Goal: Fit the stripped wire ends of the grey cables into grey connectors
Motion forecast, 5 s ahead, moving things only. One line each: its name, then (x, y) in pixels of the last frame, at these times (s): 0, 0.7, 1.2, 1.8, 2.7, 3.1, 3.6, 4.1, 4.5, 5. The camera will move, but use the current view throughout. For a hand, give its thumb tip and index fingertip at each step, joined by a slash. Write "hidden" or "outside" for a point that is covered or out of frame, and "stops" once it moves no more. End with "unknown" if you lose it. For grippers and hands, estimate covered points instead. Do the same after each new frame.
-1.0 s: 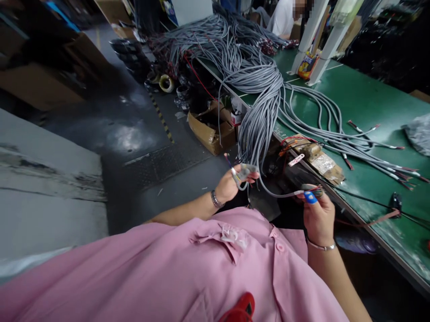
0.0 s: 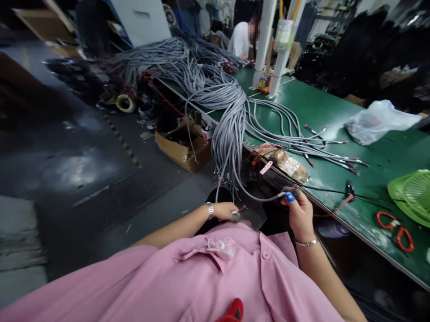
grey cable with stripped coloured wire ends: (259, 199) (255, 183) (252, 182) (243, 177) (245, 178) (245, 180) (247, 183) (246, 181) (246, 174) (249, 171)
left hand: (240, 222)/(235, 220) (265, 193)/(263, 195) (260, 191)/(256, 196) (255, 177)/(253, 186) (256, 181)/(250, 192) (257, 185)/(251, 194) (256, 190)/(251, 196) (257, 188)/(250, 195) (257, 181)/(253, 187) (260, 176)/(256, 183)
right hand: (288, 195)/(286, 192) (268, 188)/(268, 188) (259, 182)/(259, 185) (260, 183)/(261, 184) (262, 184)/(260, 184) (260, 185)/(261, 187) (261, 184)/(262, 179) (261, 182)/(263, 181) (274, 166)/(264, 172) (275, 162)/(263, 168)

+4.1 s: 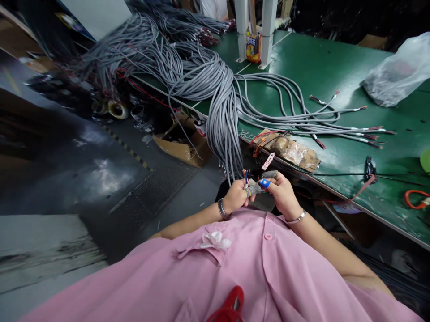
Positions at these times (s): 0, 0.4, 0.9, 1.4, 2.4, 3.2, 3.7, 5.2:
grey cable with stripped coloured wire ends: (247, 182) (246, 174) (250, 169) (250, 169) (247, 171) (245, 175) stops
left hand: (260, 187)/(254, 195) (259, 181)/(256, 187) (263, 174)/(259, 181) (262, 176)/(258, 181) (260, 176)/(259, 181) (258, 178)/(256, 184) (260, 174)/(258, 181) (257, 175)/(255, 180)
right hand: (264, 181)/(267, 177) (276, 160)/(266, 167) (278, 154)/(265, 162) (279, 153)/(268, 161) (279, 157)/(269, 164) (275, 157)/(268, 162) (276, 154)/(267, 160) (282, 154)/(266, 162)

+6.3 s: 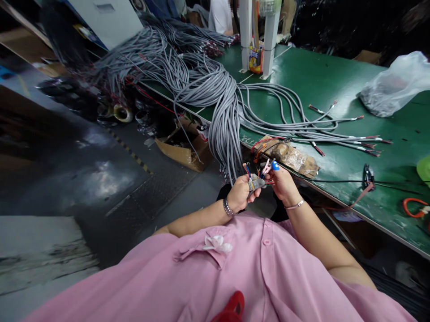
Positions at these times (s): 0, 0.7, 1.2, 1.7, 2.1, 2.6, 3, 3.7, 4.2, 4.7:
right hand: (275, 163)/(267, 170) (282, 161)/(268, 169) (263, 183)/(262, 185) (274, 174)/(268, 180) (277, 162)/(267, 170) (278, 158)/(268, 166) (273, 174)/(264, 179) (272, 175)/(266, 180) (277, 163)/(266, 171) (283, 162)/(268, 168)

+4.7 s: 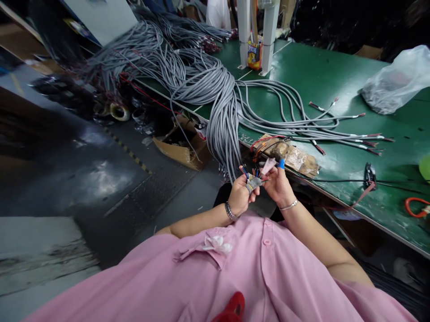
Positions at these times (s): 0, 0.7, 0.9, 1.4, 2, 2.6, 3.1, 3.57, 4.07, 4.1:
right hand: (283, 161)/(267, 168) (275, 161)/(268, 165) (277, 162)/(267, 167) (262, 182)/(262, 184) (262, 181)/(262, 183) (282, 165)/(267, 172) (276, 161)/(268, 169) (278, 162)/(268, 167) (278, 161)/(271, 169) (279, 161)/(271, 169)

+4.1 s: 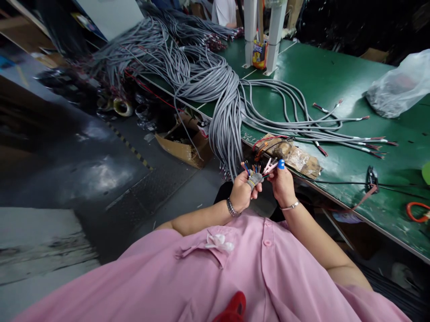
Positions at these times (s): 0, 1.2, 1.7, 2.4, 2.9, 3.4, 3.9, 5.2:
grey cable with stripped coloured wire ends: (250, 173) (249, 180) (247, 178) (251, 174) (250, 181) (258, 188) (252, 184) (251, 174)
left hand: (259, 175)/(257, 179) (259, 184)/(256, 187) (255, 180)/(253, 183) (261, 177)/(258, 181) (258, 185)/(255, 189) (269, 197)/(263, 201) (262, 189)/(259, 193) (261, 177)/(260, 178)
right hand: (281, 161)/(272, 169) (260, 180)/(261, 181) (266, 176)/(261, 179) (280, 161)/(268, 167) (265, 181)/(264, 183) (266, 183)/(265, 187) (263, 189)/(264, 190) (279, 161)/(266, 169)

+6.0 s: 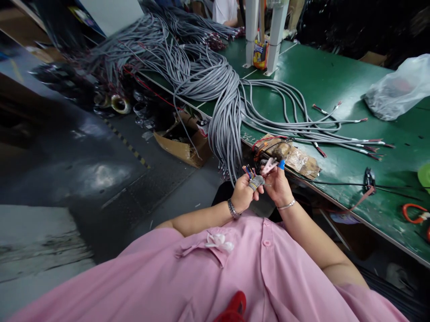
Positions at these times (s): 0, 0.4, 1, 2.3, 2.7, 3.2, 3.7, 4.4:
grey cable with stripped coloured wire ends: (251, 175) (246, 177) (252, 176) (248, 169) (249, 172) (236, 180) (245, 188) (255, 201)
left hand: (261, 178)/(259, 181) (259, 179)/(255, 182) (260, 178)/(256, 182) (260, 171)/(256, 169) (261, 175)/(256, 173) (250, 182)/(247, 183) (250, 192)/(257, 192) (265, 211)/(263, 207)
right hand: (283, 162)/(267, 168) (282, 163)/(269, 168) (276, 160)/(270, 163) (275, 162)/(269, 164) (281, 163)/(269, 166) (274, 178)/(269, 179) (272, 188)/(268, 185) (263, 203)/(264, 201)

